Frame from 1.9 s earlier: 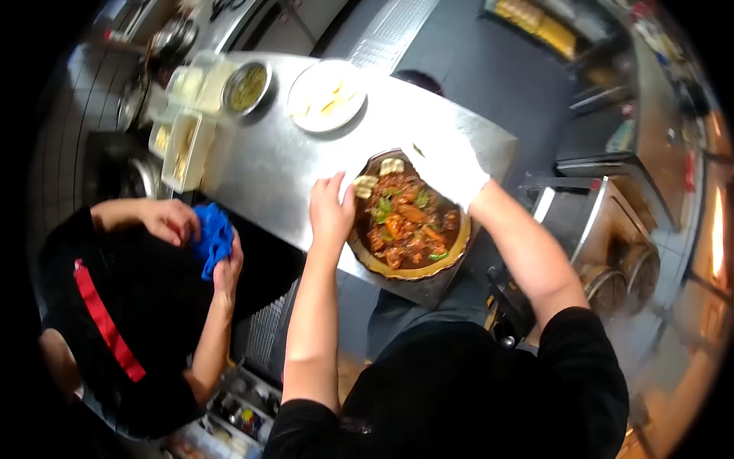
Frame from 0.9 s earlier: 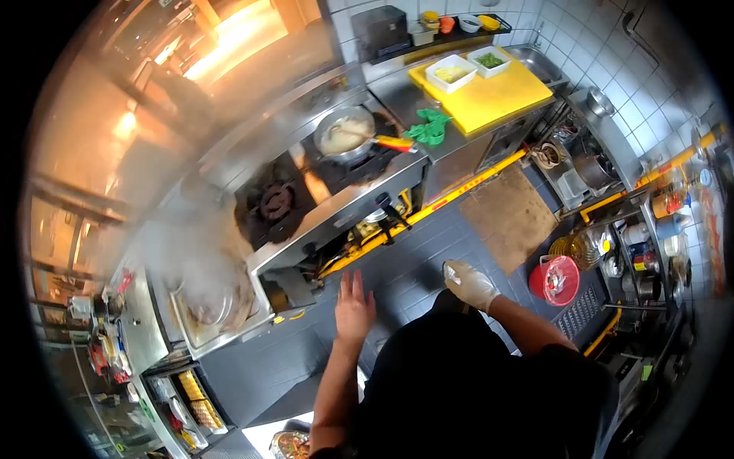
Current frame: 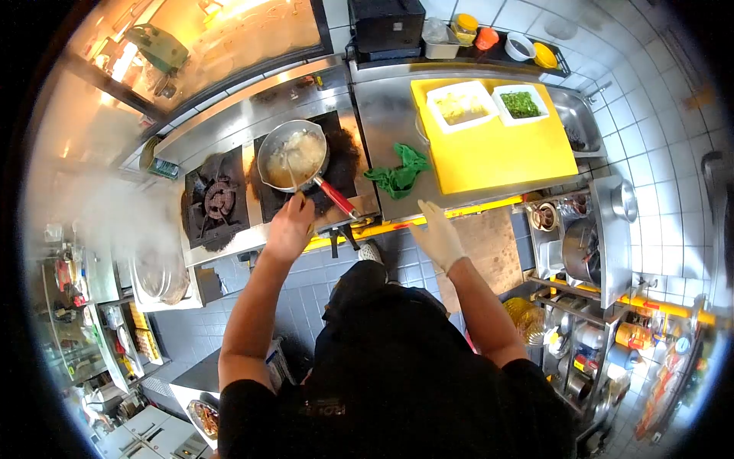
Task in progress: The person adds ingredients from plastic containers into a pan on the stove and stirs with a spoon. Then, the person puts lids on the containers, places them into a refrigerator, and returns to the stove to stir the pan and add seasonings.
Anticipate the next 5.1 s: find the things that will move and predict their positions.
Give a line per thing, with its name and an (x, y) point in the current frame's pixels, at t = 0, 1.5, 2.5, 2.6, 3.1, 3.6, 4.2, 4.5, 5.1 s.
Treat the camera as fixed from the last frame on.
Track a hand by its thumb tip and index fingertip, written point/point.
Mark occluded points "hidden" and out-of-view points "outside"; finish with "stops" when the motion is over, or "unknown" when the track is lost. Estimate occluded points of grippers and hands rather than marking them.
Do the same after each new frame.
metal ladle with yellow handle: (294, 184) (326, 153) (318, 153) (304, 157) (326, 154) (400, 150) (406, 155) (385, 158) (292, 161)
white plastic container of chopped yellow pieces: (462, 107) (462, 116) (415, 148) (414, 147) (409, 132) (405, 133) (408, 138) (406, 139) (428, 130)
left hand: (308, 219)/(311, 206) (340, 188)/(337, 181) (324, 180)/(322, 176) (316, 188)/(313, 179) (332, 221)/(336, 201) (387, 224)/(396, 200) (380, 189)/(380, 181) (341, 187)/(349, 182) (278, 209)/(280, 200)
right hand: (415, 226)/(425, 201) (480, 126)/(475, 128) (439, 151)/(435, 155) (440, 151)/(436, 154) (431, 137)/(427, 138) (429, 135)/(429, 136) (432, 140)/(431, 143) (429, 141)/(426, 142) (448, 133)/(445, 133)

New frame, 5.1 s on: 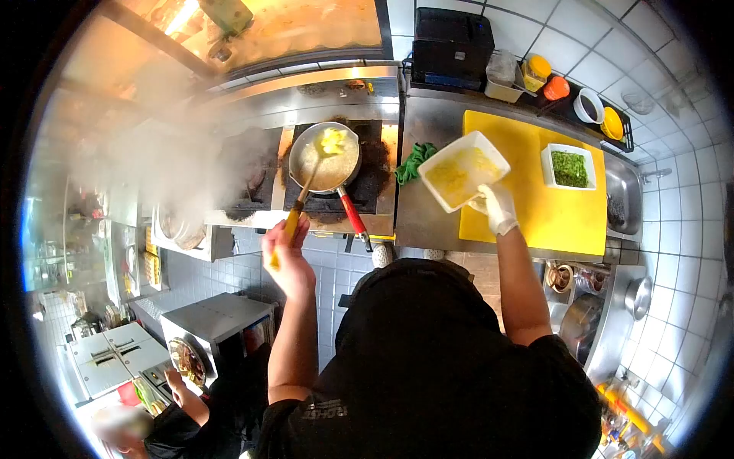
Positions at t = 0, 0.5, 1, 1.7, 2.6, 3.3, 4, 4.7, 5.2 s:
metal ladle with yellow handle: (303, 193) (325, 191) (326, 196) (362, 235) (389, 225) (339, 198) (313, 200) (320, 197) (333, 185)
white plastic container of chopped yellow pieces: (464, 171) (508, 161) stops
white plastic container of chopped greens: (569, 168) (569, 168) (570, 172) (494, 176) (448, 174) (410, 171) (458, 174) (563, 186) (561, 176)
left hand: (283, 230)/(287, 220) (333, 231)/(336, 218) (336, 235)/(337, 220) (356, 263)/(366, 255) (360, 237)/(371, 232) (288, 214)/(303, 206) (322, 241)/(321, 223) (323, 231)/(326, 216) (338, 216)/(343, 201)
right hand: (480, 184)/(478, 182) (533, 179)/(534, 186) (573, 186)/(570, 190) (516, 192)/(521, 172) (470, 176)/(467, 160) (436, 170)/(430, 152) (486, 180)/(481, 162) (575, 205)/(574, 203) (557, 190)/(553, 188)

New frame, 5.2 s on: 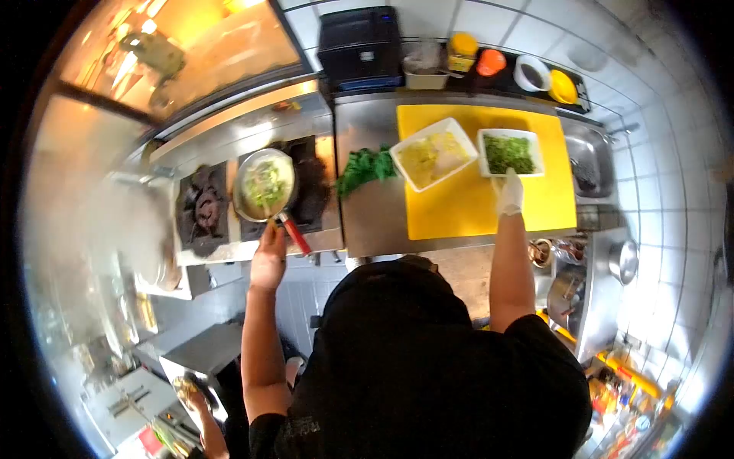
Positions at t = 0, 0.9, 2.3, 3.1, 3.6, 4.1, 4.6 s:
white rectangular plastic lid: hidden hidden hidden hidden (459, 184) (442, 155) (439, 158)
left hand: (279, 244)/(281, 228) (274, 243)/(274, 234) (283, 305)/(264, 291) unknown
right hand: (509, 169)/(506, 167) (432, 187)/(439, 176) unknown

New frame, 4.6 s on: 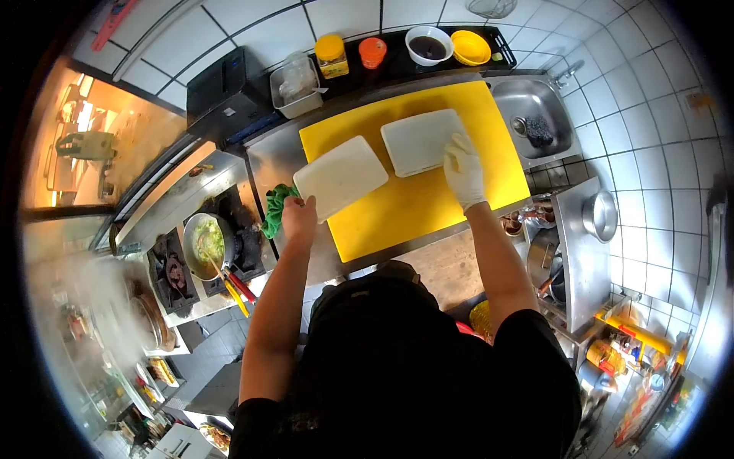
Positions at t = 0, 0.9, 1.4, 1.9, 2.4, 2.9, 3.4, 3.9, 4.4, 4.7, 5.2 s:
white plastic container of chopped yellow pieces: (333, 178) (333, 178) (333, 178) (333, 178) (333, 178) (333, 178) hidden hidden hidden (349, 195) (338, 196)
white plastic container of chopped greens: (425, 149) (424, 144) (444, 158) (461, 180) (461, 180) (461, 180) (461, 180) (461, 180) (457, 181) (451, 182) (355, 196)
white rectangular plastic lid: (341, 178) (335, 173) (335, 173) (336, 174) (334, 178) (385, 214) (333, 176) (346, 174) (348, 175) (348, 192) hidden
translucent rectangular plastic lid: (424, 142) (424, 141) (444, 156) (462, 177) (462, 177) (462, 177) (462, 177) (462, 177) (457, 178) (456, 178) (356, 193)
left hand: (311, 197)/(300, 202) (392, 175)/(396, 156) (419, 193)/(417, 180) (345, 203)/(313, 181) (321, 214)/(306, 203) (350, 236)/(347, 228) (317, 206)/(297, 189) (324, 205)/(303, 186) (321, 200)/(315, 204) (321, 218)/(316, 222) (310, 192)/(316, 197)
right hand: (450, 156)/(449, 148) (464, 143)/(466, 138) (480, 170)/(478, 175) (423, 171)/(431, 147) (376, 167)/(381, 149) (430, 205)/(430, 199) (369, 162)/(373, 153) (405, 159)/(413, 151) (489, 190)/(489, 190) (493, 192)/(483, 187) (381, 180)/(382, 173)

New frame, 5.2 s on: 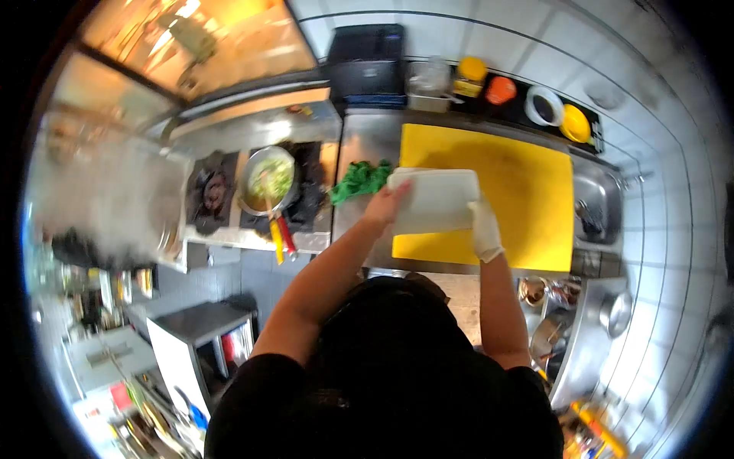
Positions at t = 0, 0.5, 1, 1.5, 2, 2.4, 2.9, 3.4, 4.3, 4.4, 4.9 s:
metal ladle with yellow handle: (273, 219) (273, 219) (273, 219) (264, 207) (246, 217) (251, 209) (243, 215) (249, 218) (259, 213) (248, 208) (258, 210)
white plastic container of chopped yellow pieces: (429, 195) hidden hidden hidden (388, 194) stops
white plastic container of chopped greens: (437, 203) (436, 188) stops
translucent rectangular plastic lid: (437, 201) (437, 185) stops
left hand: (408, 179)/(404, 187) (413, 165)/(406, 180) (275, 246)/(258, 218) (272, 242)/(275, 233) (248, 243)/(248, 234) (251, 239)/(250, 231) (233, 232)/(235, 228) (254, 244)/(254, 234) (259, 235)/(256, 230) stops
right hand: (470, 199)/(469, 194) (472, 181)/(466, 183) (510, 241)/(518, 232) (461, 282)/(478, 273) (437, 312)/(449, 306) (440, 309)/(453, 303) (454, 305)/(467, 299) (469, 295)/(479, 291) (469, 302)/(479, 297) (470, 301)/(477, 297) (474, 307)/(479, 302)

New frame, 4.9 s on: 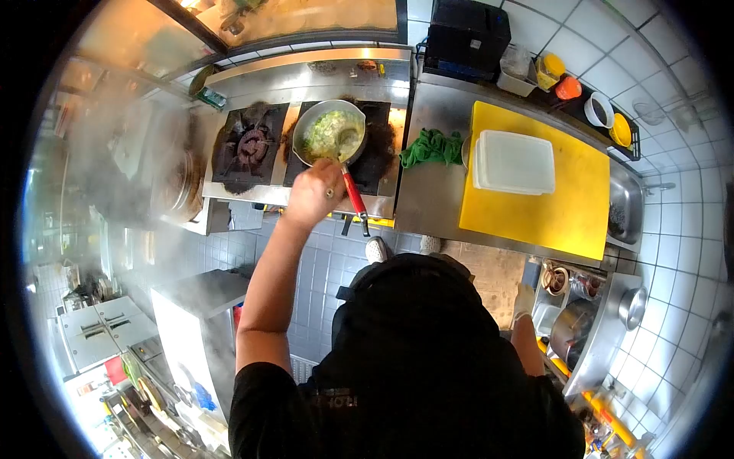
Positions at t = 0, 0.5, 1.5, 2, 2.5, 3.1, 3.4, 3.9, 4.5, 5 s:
metal ladle with yellow handle: (339, 158) (332, 168) (327, 162) (332, 163) (326, 168) (322, 162) (321, 166) (332, 165) (340, 167) (340, 167)
left hand: (343, 185)/(340, 180) (340, 190)/(339, 185) (335, 184)/(335, 168) (339, 197)/(337, 184) (340, 197)/(337, 185) (340, 190)/(337, 182) (338, 188)/(334, 179) (343, 189)/(341, 176) (421, 201)/(410, 162) (492, 166)/(482, 147)
right hand: (519, 287)/(523, 282) (521, 279)/(526, 276) (521, 284)/(526, 282) (521, 284)/(521, 283) (523, 284)/(524, 283) (523, 279)/(522, 278) (522, 278)/(523, 278) (534, 272)/(531, 270) (564, 210)/(561, 200) (554, 178)/(543, 173)

